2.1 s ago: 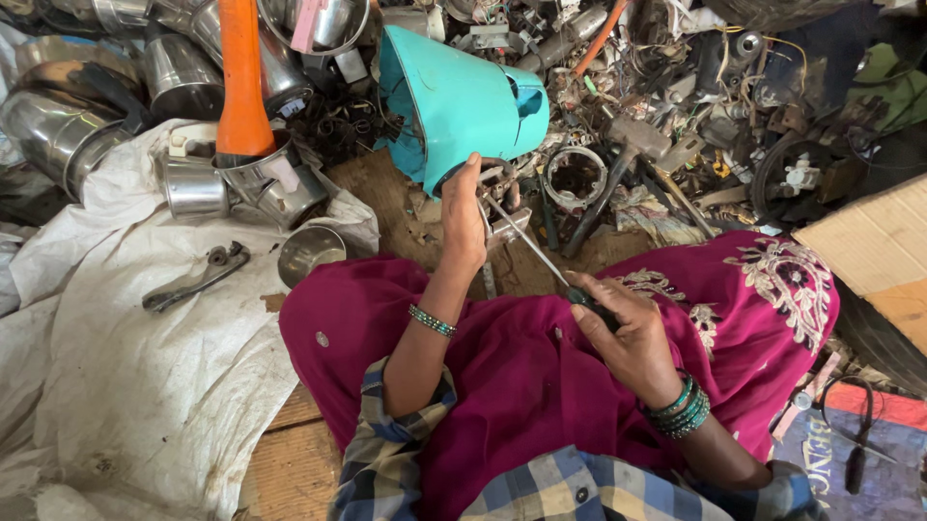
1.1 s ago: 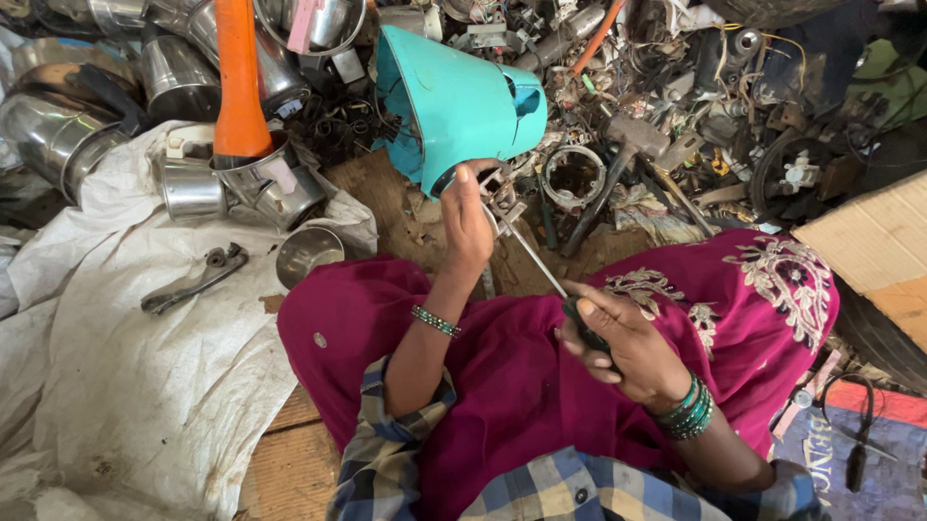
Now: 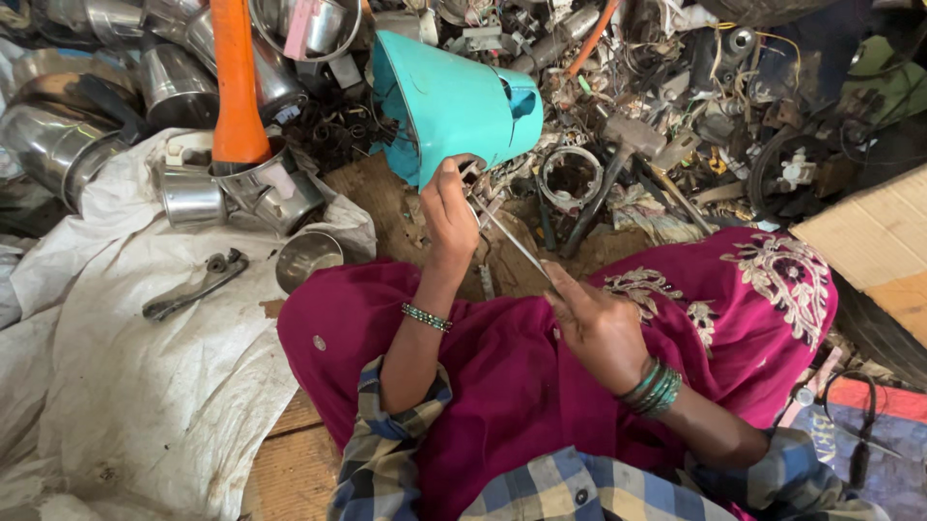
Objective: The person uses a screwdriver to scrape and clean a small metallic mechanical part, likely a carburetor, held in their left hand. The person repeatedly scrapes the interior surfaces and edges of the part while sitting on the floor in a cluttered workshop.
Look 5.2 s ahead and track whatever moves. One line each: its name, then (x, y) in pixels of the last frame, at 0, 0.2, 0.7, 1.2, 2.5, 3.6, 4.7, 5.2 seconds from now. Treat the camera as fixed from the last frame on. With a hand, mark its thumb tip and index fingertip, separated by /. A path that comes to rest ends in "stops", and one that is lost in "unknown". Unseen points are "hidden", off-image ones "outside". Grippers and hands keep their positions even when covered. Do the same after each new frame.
screwdriver with dark green handle: (536, 263) (539, 248) (564, 250) (553, 255) (548, 263) (542, 252) (558, 250) (558, 253)
small metal mechanical part: (472, 192) (477, 196) (477, 201) (482, 203) stops
left hand: (447, 161)/(476, 160) (465, 170)/(463, 162) (441, 156)/(465, 163) (447, 162)/(456, 163) (455, 158)/(457, 190) (459, 172)/(471, 194) (459, 164)/(482, 173) (453, 158)/(470, 167)
right hand: (550, 298)/(548, 259) (572, 278)/(560, 247) (589, 288)/(577, 255) (574, 290)/(564, 259) (567, 302)/(563, 259) (562, 285)/(552, 248) (587, 276)/(570, 246) (579, 294)/(581, 258)

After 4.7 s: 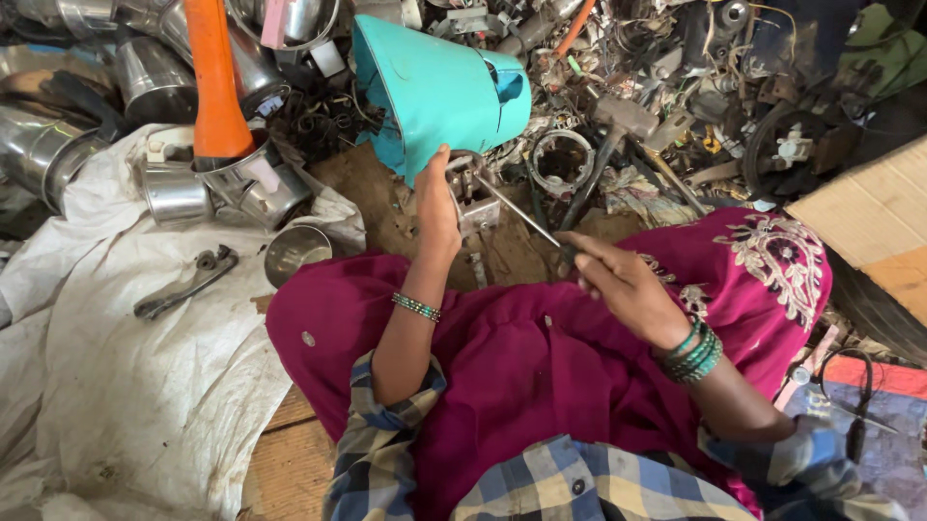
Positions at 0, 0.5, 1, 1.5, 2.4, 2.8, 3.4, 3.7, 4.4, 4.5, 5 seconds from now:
screwdriver with dark green handle: (545, 234) (545, 238) (542, 238) (541, 240) (529, 256) (537, 253) (553, 234) (538, 256) (528, 257) (529, 257) (526, 269)
left hand: (442, 149)/(466, 158) (436, 143)/(453, 152) (438, 146)/(449, 144) (441, 146)/(459, 146) (467, 165)/(471, 191) (464, 166)/(471, 183) (440, 155)/(452, 156) (430, 145)/(465, 156) (443, 150)/(482, 166) (442, 149)/(484, 167) (454, 163)/(479, 174)
right hand: (575, 260)/(558, 230) (567, 279)/(568, 242) (564, 277)/(563, 243) (559, 277)/(559, 241) (538, 295)/(525, 279) (546, 288)/(552, 262) (569, 267)/(570, 221) (557, 296)/(560, 261) (556, 295)/(545, 266) (557, 295)/(546, 268) (555, 304)/(539, 278)

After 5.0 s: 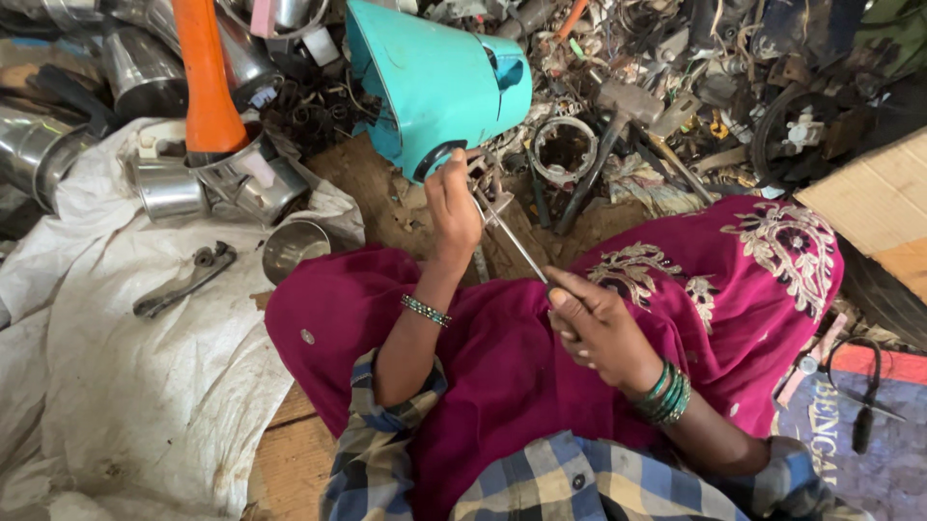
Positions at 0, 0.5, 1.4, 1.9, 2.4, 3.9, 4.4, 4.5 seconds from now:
screwdriver with dark green handle: (530, 262) (533, 247) (549, 246) (539, 248) (535, 254) (568, 234) (554, 242) (554, 244)
left hand: (454, 152)/(481, 164) (446, 147)/(470, 160) (446, 150)/(486, 163) (439, 141)/(482, 149) (437, 145)/(482, 148) (436, 139)/(468, 147) (442, 143)/(464, 158) (443, 144)/(470, 152)
right hand: (560, 299)/(543, 271) (553, 289)/(549, 248) (575, 278)/(584, 251) (571, 285)/(561, 259) (571, 289)/(554, 270) (588, 269)/(582, 239) (576, 283)/(578, 251) (574, 282)/(577, 249)

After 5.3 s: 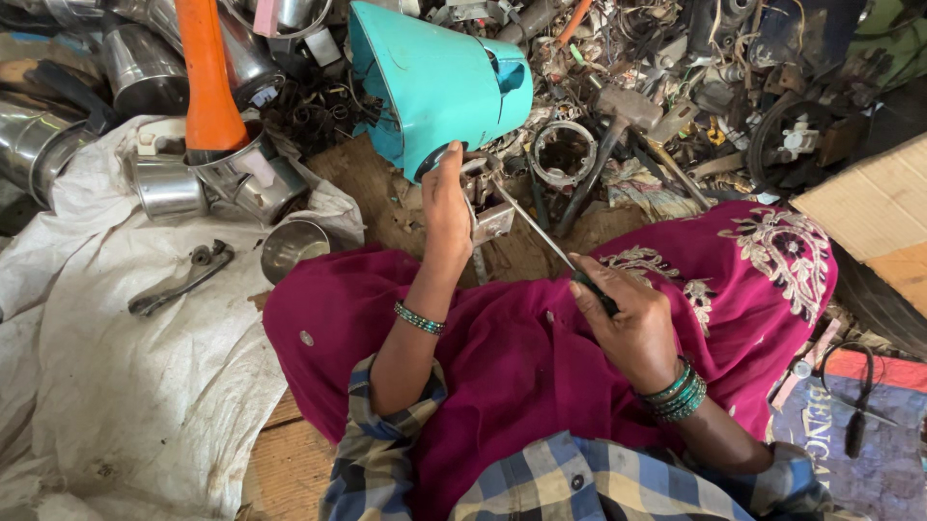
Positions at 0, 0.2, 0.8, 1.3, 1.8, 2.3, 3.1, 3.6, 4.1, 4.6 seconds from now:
screwdriver with dark green handle: (556, 249) (555, 247) (555, 248) (563, 264) (542, 248) (548, 248) (557, 237) (588, 156) (572, 160) (562, 124)
small metal mechanical part: (484, 200) (484, 199) (485, 201) (486, 199) (476, 195) (476, 196) (479, 194) (493, 189) (527, 178) (546, 182)
left hand: (452, 144)/(466, 179) (454, 148)/(474, 182) (454, 145)/(474, 176) (459, 146)/(485, 169) (458, 156)/(471, 175) (454, 157)/(476, 156) (460, 154)/(476, 152) (433, 134)/(491, 143) (505, 156)/(498, 140) (534, 179)/(514, 135)
right hand: (573, 289)/(579, 257) (573, 287)/(578, 254) (574, 288)/(578, 256) (597, 288)/(568, 253) (576, 276)/(552, 258) (575, 274)/(553, 253) (582, 268)/(565, 235) (544, 228)/(574, 196) (565, 188)/(557, 175) (581, 184)/(549, 191)

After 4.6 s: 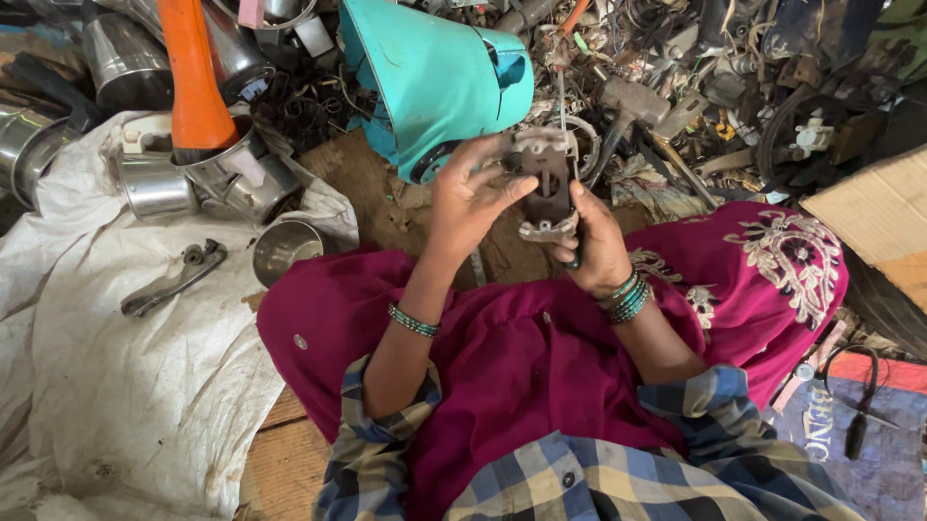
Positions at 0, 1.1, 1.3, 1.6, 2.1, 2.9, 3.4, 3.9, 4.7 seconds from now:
screwdriver with dark green handle: (562, 122) (597, 162) (608, 166) (611, 167) (608, 171) (611, 170) (592, 184) (609, 163) (650, 170)
small metal mechanical part: (545, 184) (536, 195) (545, 175) (548, 177) (544, 187) (533, 204) (549, 227) (513, 194) (498, 185)
small metal bracket: hidden hidden hidden hidden (559, 209) (575, 214) (588, 246) (571, 231) (573, 230)
left hand: (532, 182)/(511, 135) (538, 185)/(538, 164) (534, 189)/(541, 157) (527, 187)/(545, 165) (529, 189)/(539, 159) (559, 252)/(542, 171) (578, 268)/(560, 207) (541, 195)/(526, 170) (456, 156)/(492, 160)
right hand: (581, 185)/(548, 191) (578, 191)/(569, 184) (574, 203)/(575, 173) (579, 208)/(577, 178) (576, 215)/(577, 188) (600, 210)/(589, 191) (578, 214)/(583, 215) (585, 195)/(580, 203) (606, 204)/(596, 210)

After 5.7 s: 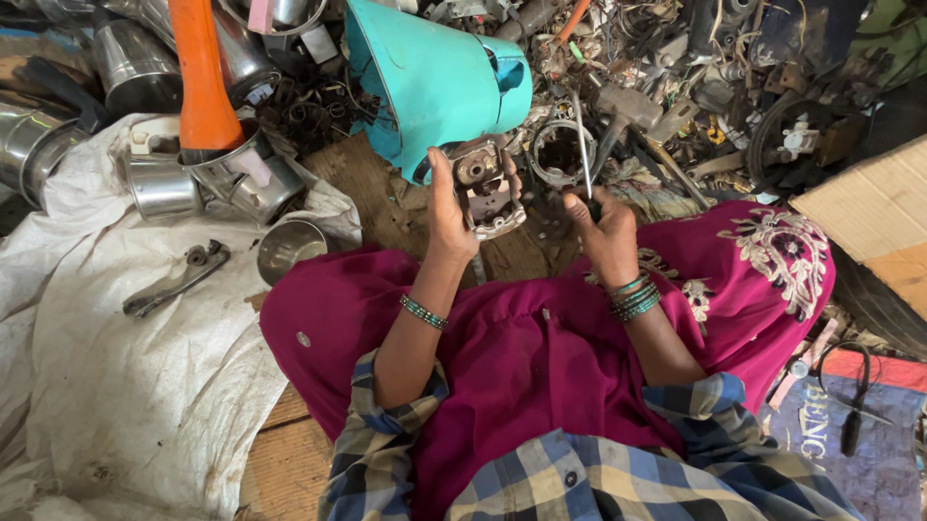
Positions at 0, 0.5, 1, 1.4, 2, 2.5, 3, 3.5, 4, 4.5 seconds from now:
screwdriver with dark green handle: (587, 174) (572, 188) (571, 188) (619, 174) (624, 178) (615, 178) (568, 186) (590, 187) (543, 225) (549, 263)
small metal mechanical part: (487, 187) (491, 180) (513, 184) (528, 174) (536, 177) (510, 189) (531, 228) (537, 188) (495, 197) (472, 189)
left hand: (429, 150)/(502, 142) (447, 152)/(489, 131) (483, 159)/(511, 134) (540, 213)/(523, 130) (543, 194)/(502, 120) (469, 153)/(520, 149) (505, 159)/(564, 184) (513, 167)/(512, 131) (459, 150)/(509, 152) (443, 133)/(478, 142)
right hand: (566, 199)/(573, 197) (542, 236)/(552, 199) (533, 228)/(547, 203) (564, 212)/(575, 203) (566, 210)/(584, 202) (560, 212)/(576, 182) (551, 226)/(551, 178) (562, 207)/(562, 206) (534, 235)/(526, 223) (577, 306)/(565, 261)

